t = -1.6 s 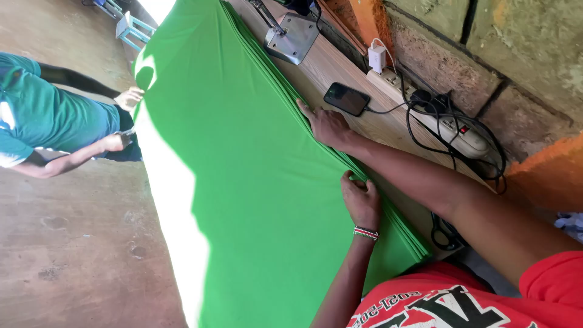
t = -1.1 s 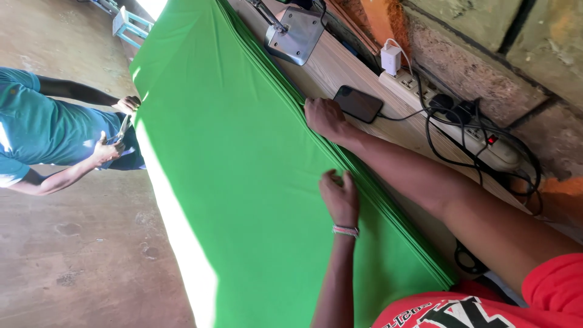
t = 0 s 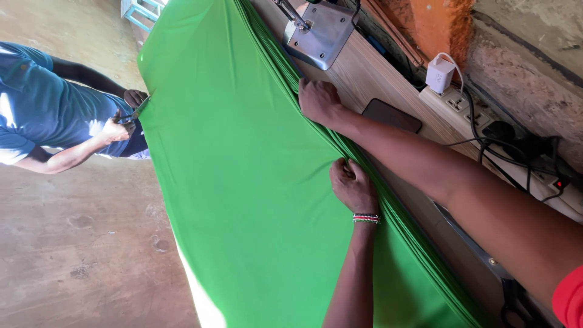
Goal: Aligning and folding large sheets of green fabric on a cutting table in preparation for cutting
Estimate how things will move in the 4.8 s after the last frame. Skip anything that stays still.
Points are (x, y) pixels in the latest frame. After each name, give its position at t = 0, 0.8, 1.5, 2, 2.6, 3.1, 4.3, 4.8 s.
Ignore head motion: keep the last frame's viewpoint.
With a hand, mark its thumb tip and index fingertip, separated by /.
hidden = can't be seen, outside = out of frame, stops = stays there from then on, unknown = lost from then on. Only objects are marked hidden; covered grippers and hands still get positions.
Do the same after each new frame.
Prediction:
white phone charger: (439, 74) (439, 74) (439, 74) (439, 74) (439, 74) (426, 62) (445, 69) (412, 105)
green fabric sheet: (255, 164) (250, 154) (246, 249) stops
left hand: (350, 161)/(349, 163) (354, 159)/(344, 150) (416, 257)/(411, 240) (381, 287)/(377, 276) (439, 302)/(429, 278) (433, 303)/(429, 284) stops
right hand: (303, 95)/(304, 84) (299, 60)/(308, 64) (315, 191)/(313, 160) (412, 261)/(382, 233) (446, 281)/(437, 266) (427, 80)/(438, 74) (438, 75)/(446, 71) (426, 105)/(433, 94)

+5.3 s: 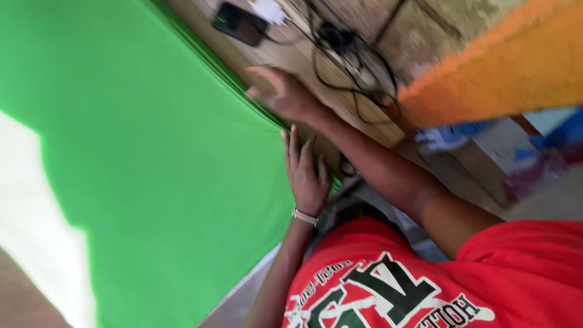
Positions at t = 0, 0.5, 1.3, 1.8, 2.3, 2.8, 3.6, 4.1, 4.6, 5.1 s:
green fabric sheet: hidden hidden hidden hidden outside outside outside outside outside (132, 312)
left hand: (320, 161)/(312, 137) (336, 173)/(339, 164) (119, 323)/outside outside outside outside outside outside outside outside

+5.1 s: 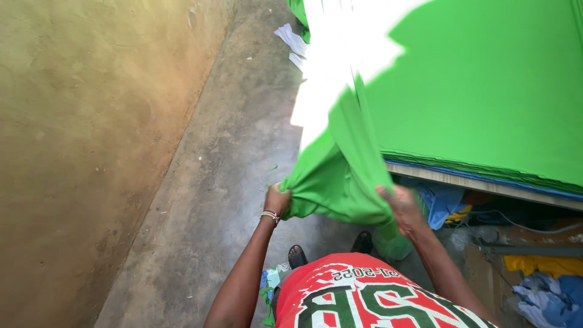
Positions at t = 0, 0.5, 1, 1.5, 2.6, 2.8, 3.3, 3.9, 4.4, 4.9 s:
green fabric sheet: (342, 123) (315, 99) (303, 74) (274, 95) (278, 88) (277, 106) (287, 110) (300, 103) (308, 108) (293, 100)
left hand: (293, 192)/(290, 187) (332, 138)/(327, 137) (287, 144)/(288, 147) (223, 170)/(216, 156) (274, 143)/(273, 139) (266, 141)/(265, 139) (258, 218)/(261, 211) (293, 179)/(290, 181) (297, 191)/(299, 181) (276, 171)/(270, 173)
right hand: (378, 187)/(374, 189) (334, 178)/(336, 181) (318, 176)/(319, 177) (312, 148)/(310, 146) (277, 193)/(275, 188) (299, 188)/(291, 181) (288, 231)/(289, 217) (293, 202)/(293, 200) (313, 193)/(318, 185) (304, 192)/(307, 189)

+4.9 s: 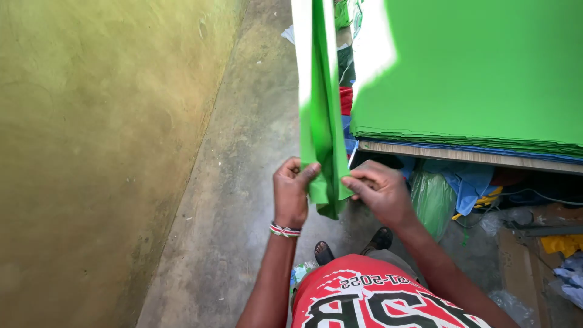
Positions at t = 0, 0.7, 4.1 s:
green fabric sheet: (320, 96) (334, 76) (414, 44)
left hand: (316, 164)/(310, 166) (325, 169)/(328, 174) unknown
right hand: (346, 181)/(348, 178) (333, 182)/(331, 183) outside

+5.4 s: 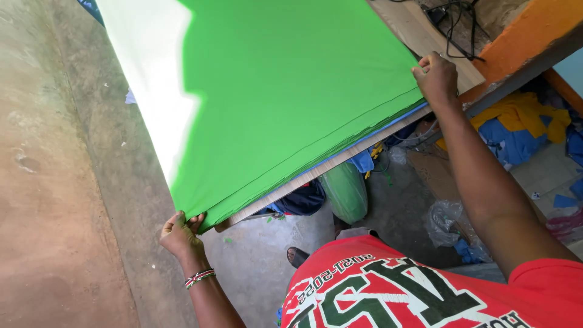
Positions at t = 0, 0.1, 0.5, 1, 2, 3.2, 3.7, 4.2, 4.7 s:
green fabric sheet: (269, 82) (271, 84) (270, 92) (271, 100) (279, 95) (253, 85) (237, 82) (216, 70) (216, 70)
left hand: (181, 214)/(180, 217) (183, 214)/(182, 218) (188, 218)/(187, 223) (188, 221)/(189, 225) (188, 222)/(189, 225) (195, 220)/(196, 218) (208, 172)/(192, 164) (202, 173)/(171, 176) (196, 189)/(203, 190)
right hand: (413, 70)/(423, 66) (414, 71)/(424, 69) (420, 79)/(428, 81) (421, 81)/(428, 84) (421, 81)/(429, 82) (427, 67)/(434, 69) (423, 76)/(429, 78) (424, 75)/(421, 50) (380, 80)/(381, 65)

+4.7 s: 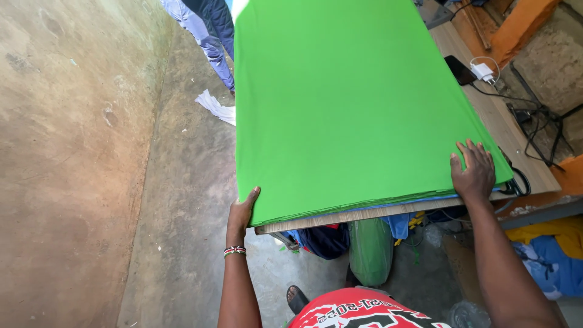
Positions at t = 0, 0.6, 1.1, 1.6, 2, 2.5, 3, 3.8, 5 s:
left hand: (258, 190)/(259, 193) (260, 186)/(256, 199) (257, 187)/(256, 193) (256, 186)/(255, 192) (256, 186)/(254, 192) (256, 187)/(254, 192) (260, 183)/(254, 197) (261, 184)/(254, 198) (256, 187)/(245, 201)
right hand: (454, 157)/(458, 144) (466, 161)/(462, 152) stops

